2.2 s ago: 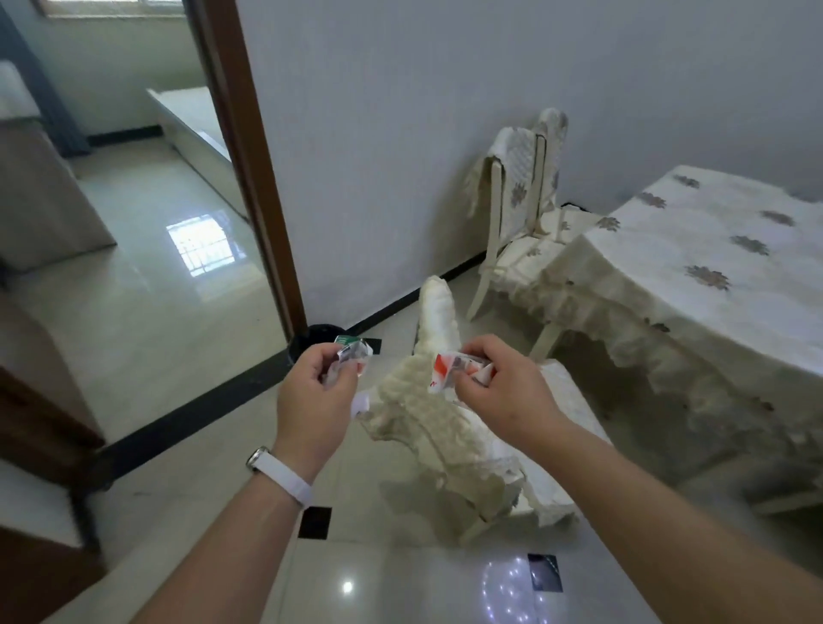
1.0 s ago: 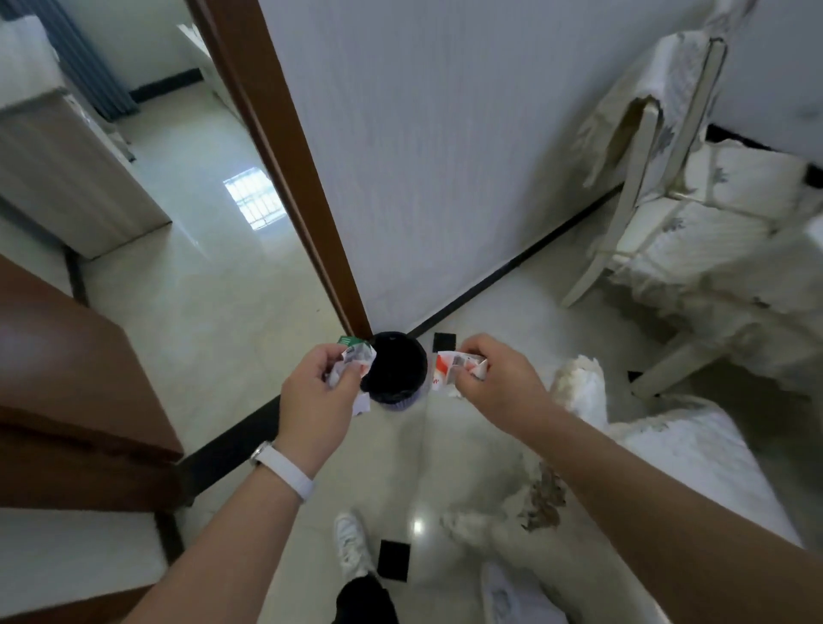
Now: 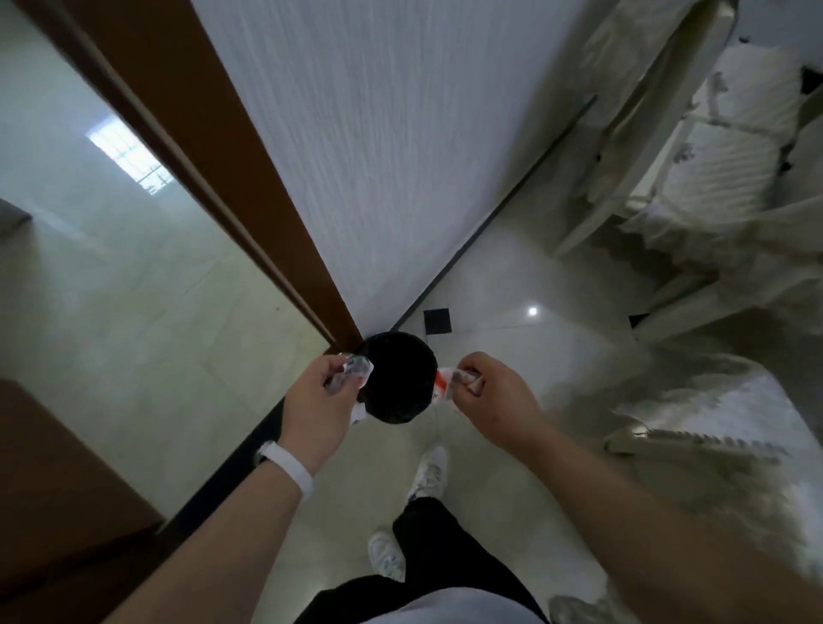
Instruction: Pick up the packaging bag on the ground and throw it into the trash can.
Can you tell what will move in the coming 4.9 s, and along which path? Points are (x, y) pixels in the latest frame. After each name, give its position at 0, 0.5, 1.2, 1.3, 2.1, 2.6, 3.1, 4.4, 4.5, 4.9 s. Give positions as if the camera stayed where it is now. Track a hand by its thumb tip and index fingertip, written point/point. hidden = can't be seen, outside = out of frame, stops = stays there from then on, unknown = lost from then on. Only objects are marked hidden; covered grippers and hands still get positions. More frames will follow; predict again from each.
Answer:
green and white plastic wrapper: (354, 371) (384, 336) (388, 389) (384, 389) hidden hidden hidden hidden hidden hidden
red and white plastic wrapper: (455, 382) (438, 347) (407, 385) (402, 387) hidden hidden hidden hidden hidden hidden
left hand: (362, 370)/(359, 373) (389, 336)/(387, 334) (385, 379)/(387, 377) (385, 380)/(384, 373) (398, 320)/(408, 306) (470, 386)/(497, 364) outside unknown
right hand: (456, 379)/(459, 381) (440, 346)/(441, 345) (403, 384)/(411, 375) (404, 385)/(411, 375) (423, 355)/(441, 354) (521, 459)/(565, 446) outside unknown

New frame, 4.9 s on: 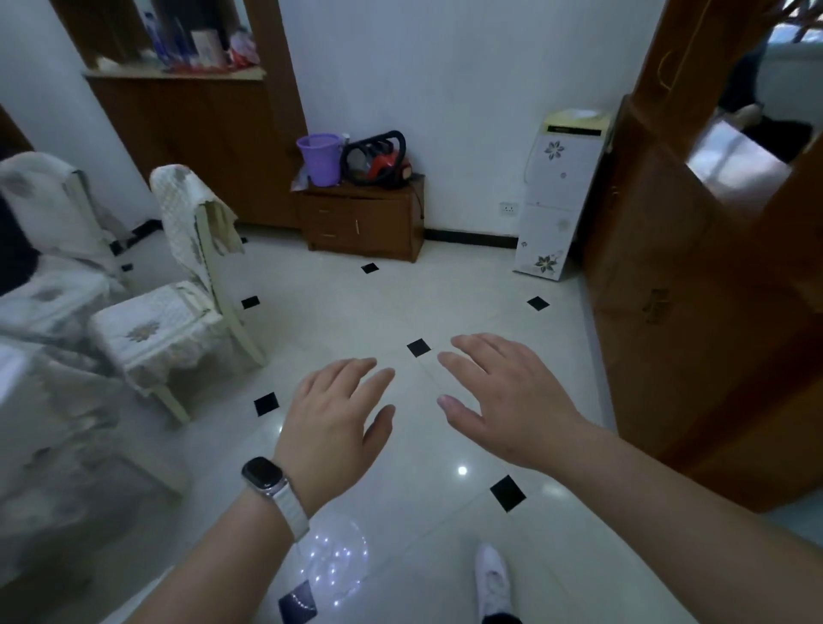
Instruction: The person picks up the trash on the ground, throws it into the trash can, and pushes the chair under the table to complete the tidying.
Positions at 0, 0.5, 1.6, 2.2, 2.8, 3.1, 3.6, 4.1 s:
left hand: (383, 409)/(381, 377) (405, 260)/(398, 242) (300, 175)/(296, 166) (310, 120)/(305, 117) (272, 118)/(268, 115) (247, 108)/(244, 105) (224, 105)/(220, 102) (196, 92)/(189, 90)
right hand: (448, 394)/(450, 359) (447, 241)/(443, 229) (326, 158)/(328, 154) (329, 118)/(325, 115) (285, 112)/(283, 111) (257, 101)/(256, 99) (236, 100)/(233, 99) (210, 88)/(205, 89)

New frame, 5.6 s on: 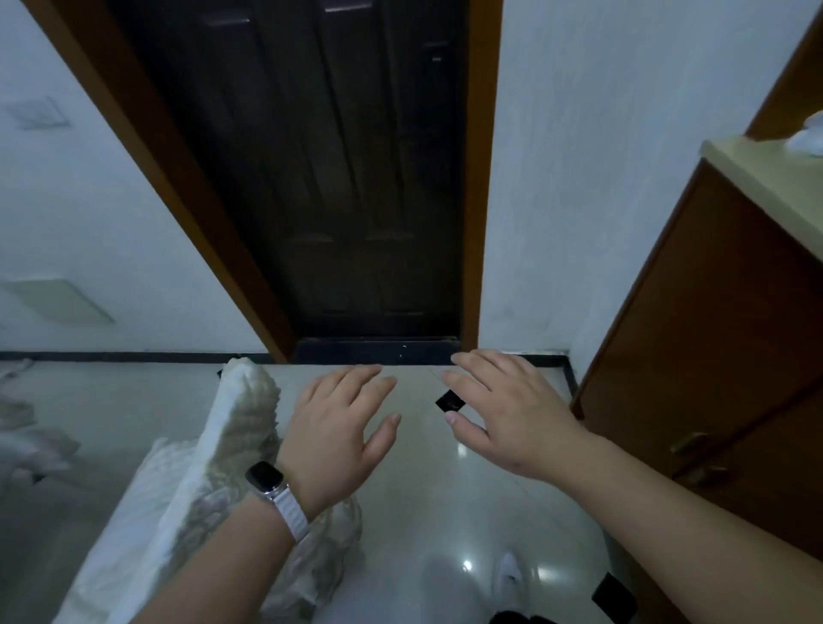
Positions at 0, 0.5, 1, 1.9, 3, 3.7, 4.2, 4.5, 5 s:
left hand: (393, 416)/(387, 385) (386, 304)/(376, 290) (331, 224)/(327, 216) (228, 176)/(215, 171) outside outside outside outside outside
right hand: (453, 413)/(452, 381) (428, 292)/(421, 279) (359, 213)/(356, 204) (263, 165)/(256, 167) (17, 208)/(11, 210) outside outside outside outside

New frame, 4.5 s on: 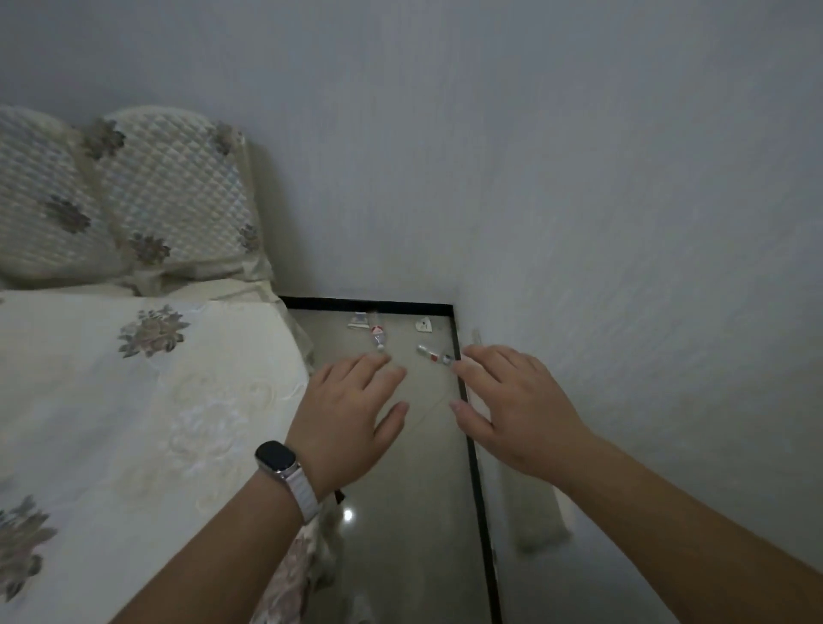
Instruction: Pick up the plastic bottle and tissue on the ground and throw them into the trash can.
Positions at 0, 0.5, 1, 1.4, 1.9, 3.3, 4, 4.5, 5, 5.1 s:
flattened patterned paper cup: (359, 320) (359, 320) (359, 320) (359, 320) (359, 320) (359, 320) (360, 320) (350, 312) (318, 256) (309, 241)
clear plastic bottle with red and white label: (377, 331) (377, 331) (377, 331) (377, 331) (377, 331) (377, 331) (376, 328) (373, 312) (348, 257) (339, 243)
left hand: (398, 403)/(394, 374) (394, 273)/(390, 259) (395, 199)/(386, 197) (373, 178)/(368, 177) (347, 159)/(348, 160) (354, 321)/(348, 321) (361, 322)/(354, 322) (349, 315)/(346, 316) (317, 259)/(314, 261) (307, 244)/(304, 246)
right hand: (460, 398)/(462, 367) (437, 261)/(437, 250) (420, 188)/(418, 185) (401, 170)/(401, 168) (377, 156)/(381, 157) (375, 315)/(381, 312) (370, 329)/(379, 326) (368, 316)/(373, 309) (343, 261)/(347, 254) (334, 247)/(338, 240)

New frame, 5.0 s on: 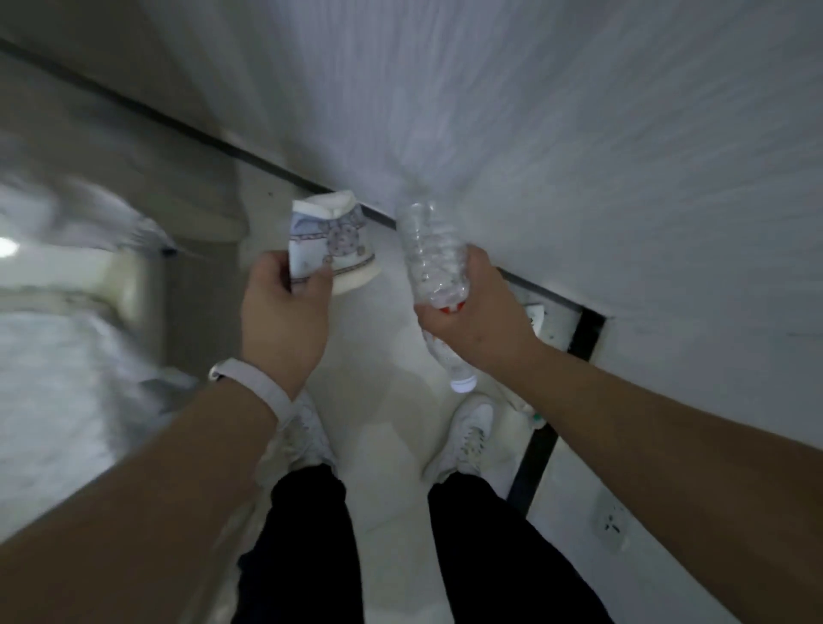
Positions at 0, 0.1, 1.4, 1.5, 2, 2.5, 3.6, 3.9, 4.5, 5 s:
flattened patterned paper cup: (331, 242) (277, 217) hidden hidden hidden hidden hidden hidden hidden hidden
clear plastic bottle with red and white label: (438, 291) (420, 281) hidden hidden hidden hidden hidden hidden hidden hidden
left hand: (320, 260)/(308, 262) (270, 243)/(257, 245) unknown
right hand: (413, 306)/(439, 264) (389, 302)/(423, 248) unknown

